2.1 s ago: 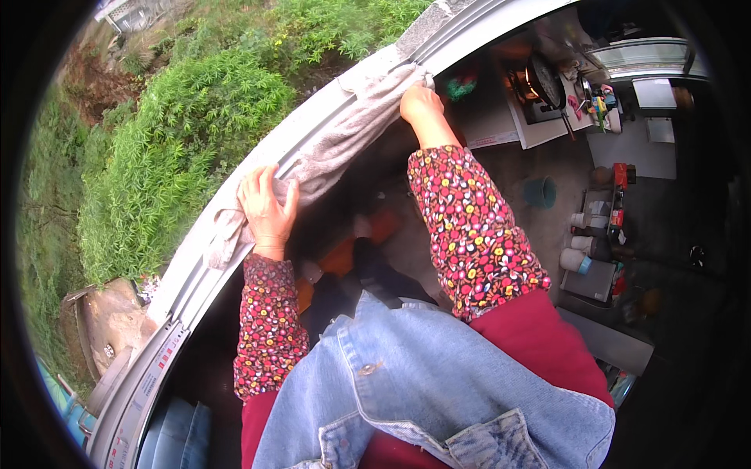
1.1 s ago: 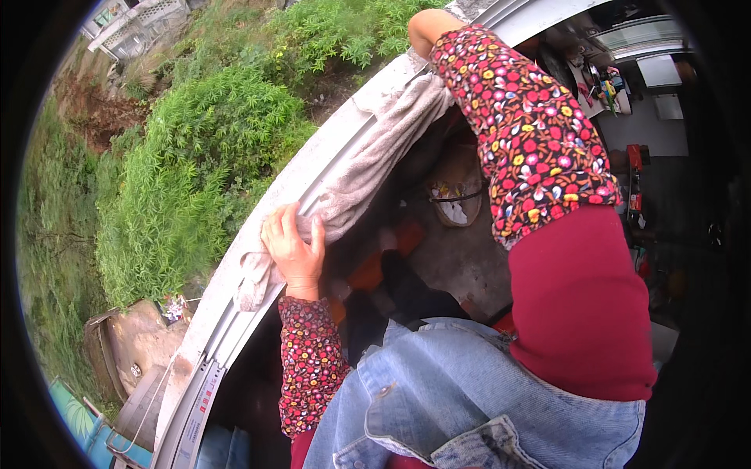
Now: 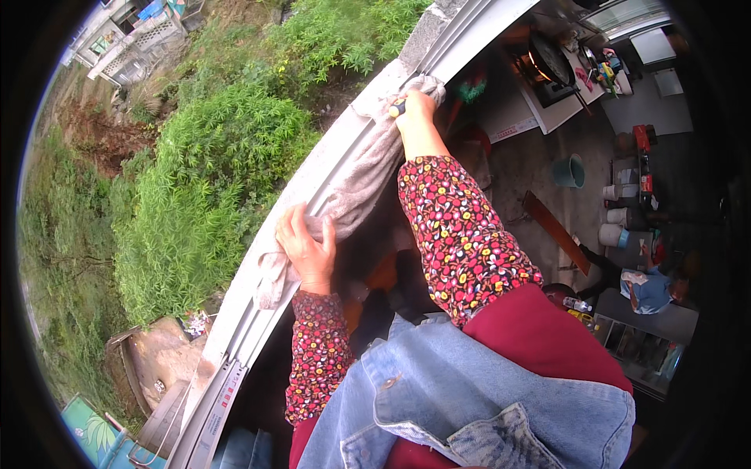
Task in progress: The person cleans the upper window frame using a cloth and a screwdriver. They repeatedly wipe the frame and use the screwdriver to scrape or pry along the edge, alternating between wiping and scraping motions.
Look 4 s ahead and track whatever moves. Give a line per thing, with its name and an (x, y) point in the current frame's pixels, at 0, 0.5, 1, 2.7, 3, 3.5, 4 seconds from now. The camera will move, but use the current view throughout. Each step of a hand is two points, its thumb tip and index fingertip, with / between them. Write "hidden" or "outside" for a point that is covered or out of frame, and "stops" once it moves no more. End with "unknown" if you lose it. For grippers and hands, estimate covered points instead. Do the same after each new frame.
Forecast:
pale gray cloth: (358, 188) (364, 179) (361, 179) (358, 173) (361, 169) (360, 137) (360, 162)
screwdriver with blue and yellow handle: (400, 107) (430, 105) (420, 111) (420, 118) (435, 108) (455, 58) (431, 85)
left hand: (328, 219)/(302, 204) (327, 219)/(302, 204) (328, 219)/(304, 204) (324, 219)/(310, 217) stops
right hand: (406, 90)/(405, 89) (427, 90)/(438, 85) (424, 91)/(423, 96) (413, 111)/(416, 107) (425, 109)/(426, 102) (442, 57)/(447, 52) (420, 79)/(425, 78)

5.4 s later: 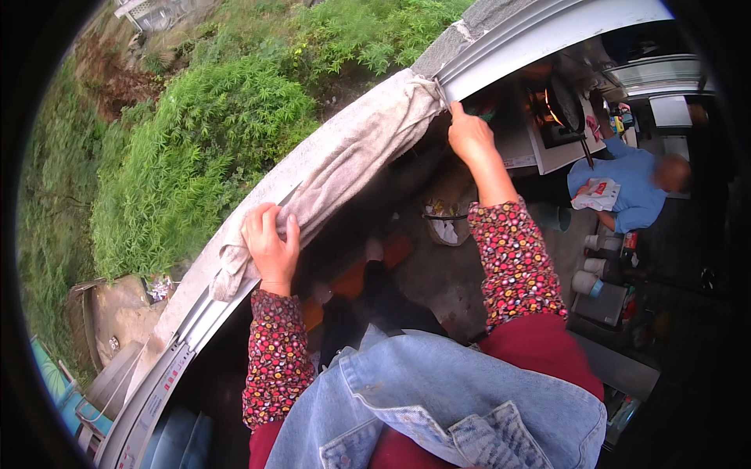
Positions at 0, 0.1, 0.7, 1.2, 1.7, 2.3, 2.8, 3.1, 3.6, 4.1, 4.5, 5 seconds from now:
pale gray cloth: (334, 174) (335, 174) (324, 192) (331, 178) (333, 178) (335, 179) (334, 180) (334, 178) (343, 175) (343, 167) (345, 173) (343, 174)
screwdriver with blue and yellow handle: (449, 107) (444, 110) (405, 138) hidden hidden (437, 138) (432, 137) (425, 136) (450, 119) (455, 110) (426, 135) (420, 133)
right hand: (453, 122)/(454, 113) (462, 111)/(459, 106) (423, 146)/(420, 141) (437, 121)/(439, 123) (441, 121)/(442, 120) (429, 137)/(436, 123) (427, 129)/(432, 118) (420, 123)/(426, 114) (437, 111)/(451, 97) (441, 103)/(458, 90) (415, 129)/(428, 113) (411, 128)/(425, 112)

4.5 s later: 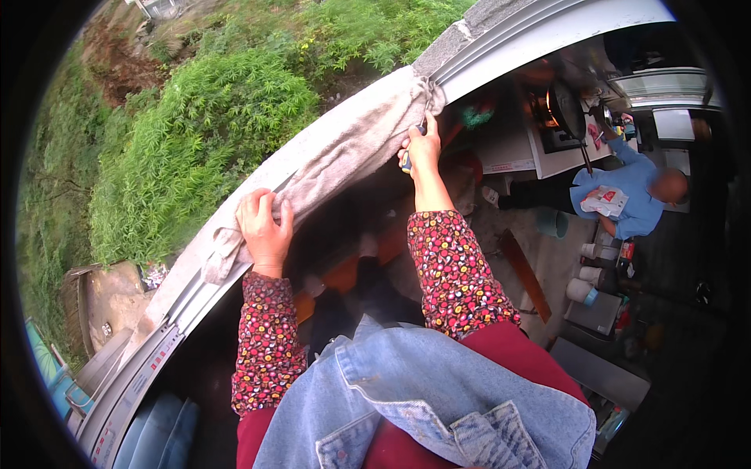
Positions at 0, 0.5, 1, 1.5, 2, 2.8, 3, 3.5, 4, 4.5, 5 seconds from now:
pale gray cloth: (338, 164) (337, 165) (336, 161) (332, 167) (327, 170) (356, 159) (357, 170) (341, 170) (330, 181) (314, 187) (312, 191)
screwdriver with blue and yellow handle: (420, 130) (415, 128) (425, 118) (401, 129) (367, 111) (438, 99) (438, 129) (423, 154) (448, 172) (422, 200) (436, 201)
left hand: (284, 203)/(273, 197) (280, 204)/(270, 197) (282, 203)/(272, 196) (282, 205)/(272, 198) (282, 204)/(272, 198) (284, 202)/(274, 197) (282, 200)/(274, 194) (237, 204)/(236, 215) (266, 207)/(252, 188) (353, 205)/(360, 179) (357, 175)/(356, 159)
right hand: (410, 124)/(423, 109) (405, 123)/(421, 108) (415, 113)/(435, 98) (407, 107)/(406, 104) (386, 92)/(395, 93) (428, 86)/(438, 87) (424, 116)/(433, 117) (415, 144)/(409, 143) (439, 172)/(437, 167) (416, 200)/(411, 197) (431, 201)/(421, 192)

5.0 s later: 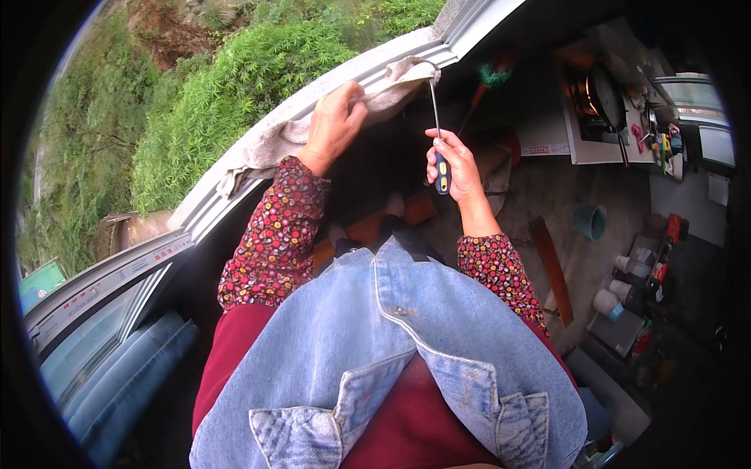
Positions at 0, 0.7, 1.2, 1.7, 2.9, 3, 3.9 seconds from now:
pale gray cloth: (323, 121) (282, 160) (305, 181) (298, 168) (340, 178) (338, 184) (358, 108)
screwdriver with blue and yellow handle: (440, 143) (437, 168) (387, 204) (389, 220) (404, 198) (407, 199) (437, 100)
left hand: (364, 110)/(364, 97) (347, 135)/(350, 104) (298, 180)/(294, 166) (283, 160)/(279, 155) (263, 218)/(242, 228) (257, 200)/(238, 214) (309, 122)/(298, 124)
right hand: (434, 142)/(426, 135) (431, 164)/(429, 163) (381, 209)/(381, 207) (384, 226)/(383, 225) (395, 185)/(391, 182) (402, 184)/(396, 180) (432, 84)/(441, 77)

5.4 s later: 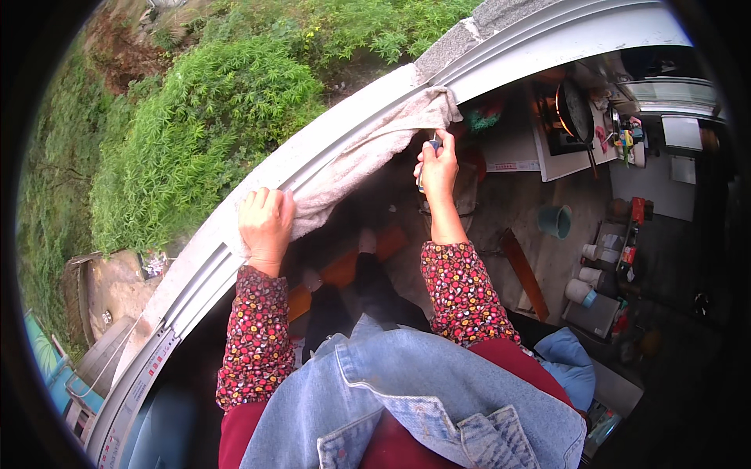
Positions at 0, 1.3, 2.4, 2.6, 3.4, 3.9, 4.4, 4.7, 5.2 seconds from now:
pale gray cloth: (356, 161) (347, 165) (445, 61) (464, 82) (352, 163) (346, 162) (324, 176) (331, 174) (309, 197)
screwdriver with blue and yellow handle: (433, 145) (408, 139) (521, 75) (512, 133) (422, 119) (446, 108) hidden hidden hidden
left hand: (287, 194)/(281, 203) (287, 191)/(280, 201) (343, 172)/(330, 190) (316, 183)/(303, 209) (289, 176)/(277, 197) (315, 211)/(305, 183) (262, 234)/(266, 211) (280, 220)/(285, 194) (286, 242)/(287, 221)
right hand: (424, 142)/(432, 130) (407, 121)/(415, 115) (552, 32)/(562, 27) (535, 90)/(543, 84) (418, 99)/(416, 101) (429, 98)/(426, 106) (411, 136)/(406, 136) (407, 119)/(406, 113) (391, 127)/(393, 124)

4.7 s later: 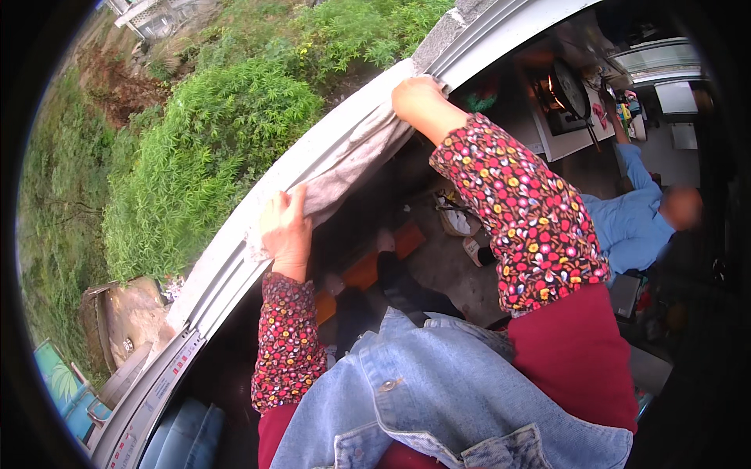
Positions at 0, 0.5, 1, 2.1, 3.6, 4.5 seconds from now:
pale gray cloth: (346, 164) (328, 186) (243, 296) (230, 325) (267, 305) (240, 344)
screwdriver with blue and yellow handle: hidden hidden (290, 217) (264, 266) (250, 242) (252, 302)
left hand: (301, 212)/(305, 186) (308, 233)/(308, 211) (246, 336)/(229, 332) (286, 381)/(269, 377) (289, 360)/(279, 351) (280, 379)/(270, 373)
right hand: (410, 109)/(409, 104) (398, 116)/(399, 114) (313, 206)/(304, 205) (257, 271)/(236, 249) (263, 241)/(251, 240) (231, 297)/(216, 286)

